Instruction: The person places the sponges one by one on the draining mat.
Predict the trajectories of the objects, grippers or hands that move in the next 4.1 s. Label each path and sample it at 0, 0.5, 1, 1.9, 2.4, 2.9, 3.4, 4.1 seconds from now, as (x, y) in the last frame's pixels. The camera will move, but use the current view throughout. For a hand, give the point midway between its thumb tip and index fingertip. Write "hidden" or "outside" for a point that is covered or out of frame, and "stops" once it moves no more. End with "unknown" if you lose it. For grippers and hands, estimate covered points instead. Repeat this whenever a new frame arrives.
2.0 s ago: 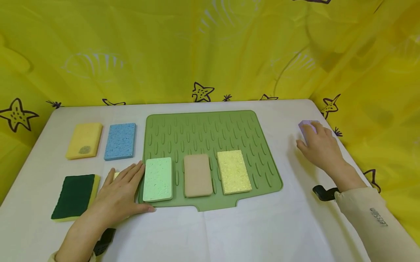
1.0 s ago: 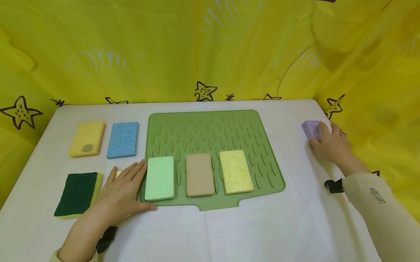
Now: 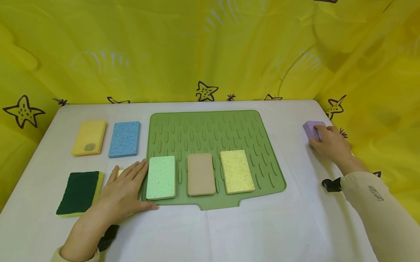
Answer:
purple sponge: (316, 132) (309, 131) (300, 132) (284, 138) (276, 147) (269, 156) (267, 162) (267, 164)
right hand: (318, 133) (312, 132) (302, 134) (288, 139) (279, 147) (273, 156) (266, 163) (266, 169)

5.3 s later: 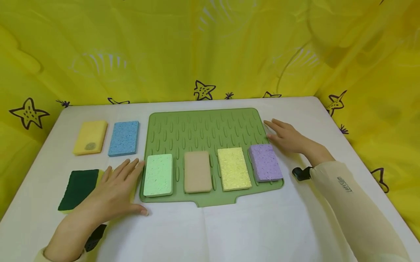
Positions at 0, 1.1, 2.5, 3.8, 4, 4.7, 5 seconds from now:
smooth pale yellow sponge: hidden (125, 186) (161, 146) (218, 128) (226, 128) (240, 125) (251, 124)
left hand: (149, 185) (134, 186) (168, 144) (227, 125) (236, 125) (249, 122) (258, 122)

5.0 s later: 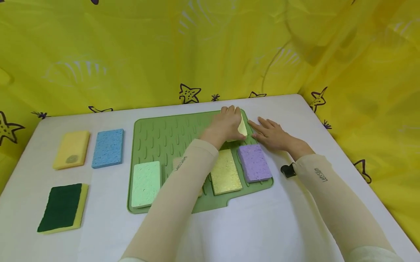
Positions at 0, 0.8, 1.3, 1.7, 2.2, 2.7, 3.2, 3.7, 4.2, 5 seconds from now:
left hand: (245, 123) (250, 126) (247, 130) (238, 124) (228, 113) (211, 121) (186, 134) (150, 151) (110, 168) (84, 200)

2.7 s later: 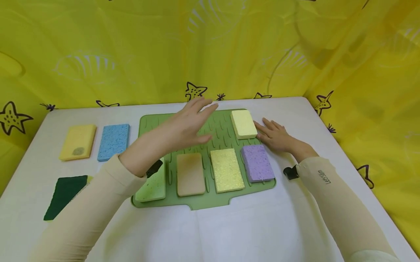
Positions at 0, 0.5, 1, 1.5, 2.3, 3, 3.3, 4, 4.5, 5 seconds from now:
dark green and yellow scouring sponge: (68, 198) (68, 198) (68, 198) (68, 198) (68, 198) (68, 198) (71, 195) (70, 195) (74, 191) (82, 183)
left hand: (218, 120) (192, 131) (156, 147) (117, 161) (89, 192) (84, 195) (85, 195) (83, 196) (84, 191) (93, 184)

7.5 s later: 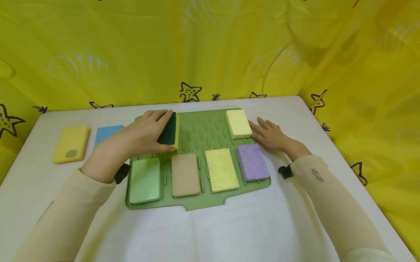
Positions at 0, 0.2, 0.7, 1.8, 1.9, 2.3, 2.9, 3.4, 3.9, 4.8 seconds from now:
dark green and yellow scouring sponge: (167, 131) (172, 129) (185, 128) (212, 122) (214, 123) (217, 126) (215, 127) stops
left hand: (176, 130) (182, 128) (196, 126) (222, 126) (223, 126) (225, 125) (223, 127) (214, 121) (198, 118) (166, 125)

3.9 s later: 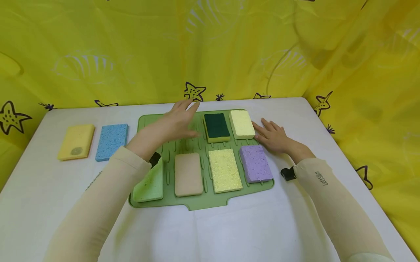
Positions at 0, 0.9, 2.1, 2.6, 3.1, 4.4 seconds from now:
left hand: (202, 118) (170, 125) (127, 140) (124, 148) (123, 144) (127, 132)

